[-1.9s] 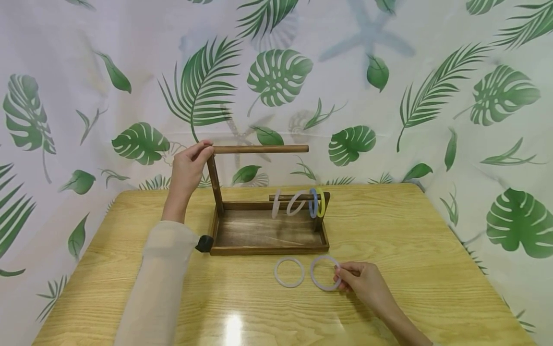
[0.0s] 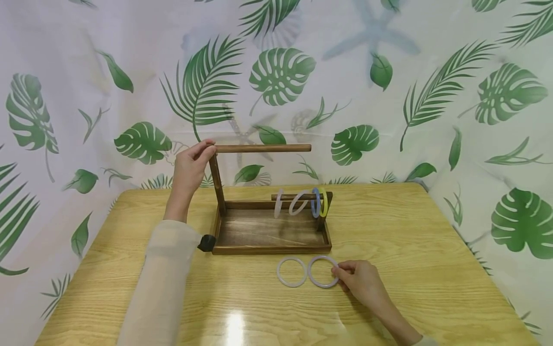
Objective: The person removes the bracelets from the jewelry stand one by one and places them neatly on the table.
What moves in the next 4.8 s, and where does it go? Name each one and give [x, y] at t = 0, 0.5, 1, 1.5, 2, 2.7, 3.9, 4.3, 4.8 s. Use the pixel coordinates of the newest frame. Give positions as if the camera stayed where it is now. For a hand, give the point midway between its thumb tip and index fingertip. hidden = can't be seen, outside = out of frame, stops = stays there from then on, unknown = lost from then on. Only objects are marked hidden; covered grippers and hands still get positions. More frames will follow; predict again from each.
left hand: [229, 146] [229, 146] [229, 147] [229, 146] [229, 146] [229, 146] [229, 146] [225, 144] [218, 150]
right hand: [337, 263] [338, 264] [340, 247] [345, 213] [347, 188] [340, 182] [332, 192] stops

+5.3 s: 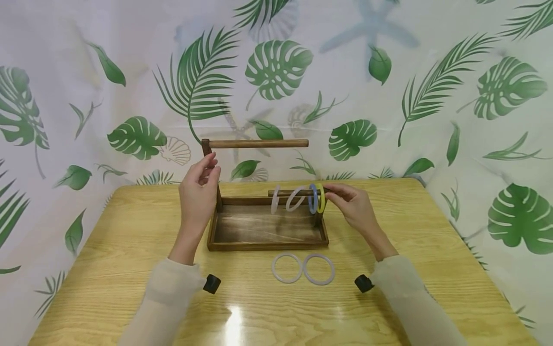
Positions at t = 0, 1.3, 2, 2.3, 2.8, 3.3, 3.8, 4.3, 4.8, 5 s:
translucent pink bangle: [275, 200] [275, 200] [275, 200] [275, 199] [276, 199] [277, 201] [277, 202] [264, 202] [242, 205] [234, 207]
left hand: [231, 161] [272, 197] [284, 200] [285, 201] [287, 201] [283, 201] [280, 201] [268, 200] [246, 204] [240, 206]

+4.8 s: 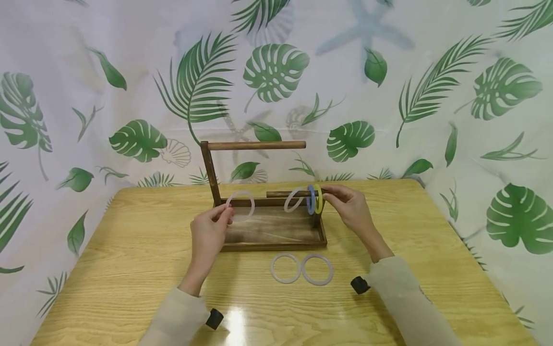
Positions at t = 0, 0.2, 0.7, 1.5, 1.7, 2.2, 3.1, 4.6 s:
translucent pink bangle: [240, 206] [232, 208] [213, 214] [217, 230] [226, 236] [242, 251] [255, 262] [256, 268]
left hand: [245, 205] [238, 207] [218, 213] [223, 226] [231, 232] [245, 245] [257, 254] [261, 258]

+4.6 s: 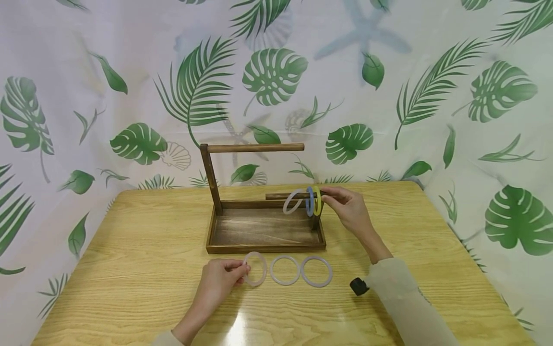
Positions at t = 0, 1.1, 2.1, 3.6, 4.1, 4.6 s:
left hand: [260, 259] [257, 265] [257, 246] [289, 209] [292, 207] [297, 203]

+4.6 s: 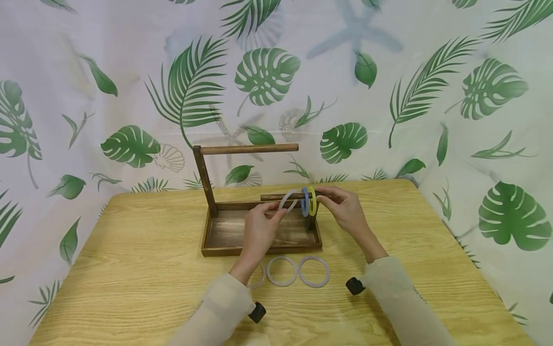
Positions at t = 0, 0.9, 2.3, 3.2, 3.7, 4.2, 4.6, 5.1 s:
translucent pinkish-white bangle: [289, 202] [291, 202] [282, 205] [275, 206] [264, 207] [253, 208] [244, 210] [231, 214]
left hand: [292, 203] [296, 202] [286, 203] [279, 203] [266, 203] [255, 205] [247, 206] [236, 209]

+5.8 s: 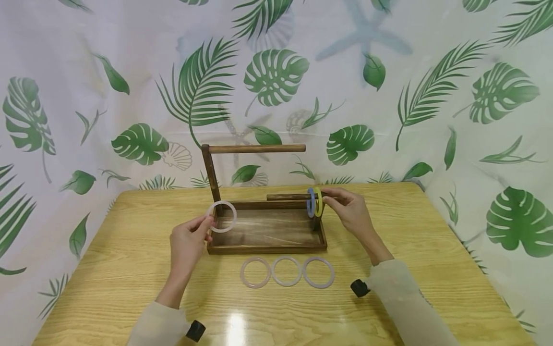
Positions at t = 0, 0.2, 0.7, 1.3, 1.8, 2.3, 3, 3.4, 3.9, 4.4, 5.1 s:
translucent pinkish-white bangle: [222, 216] [218, 219] [207, 223] [195, 235] [191, 243] [199, 253] [206, 263] [212, 268] [217, 271] [220, 271] [223, 270]
left hand: [228, 214] [224, 215] [213, 219] [202, 231] [198, 237] [205, 247] [214, 255] [219, 259] [223, 261] [227, 261] [229, 262]

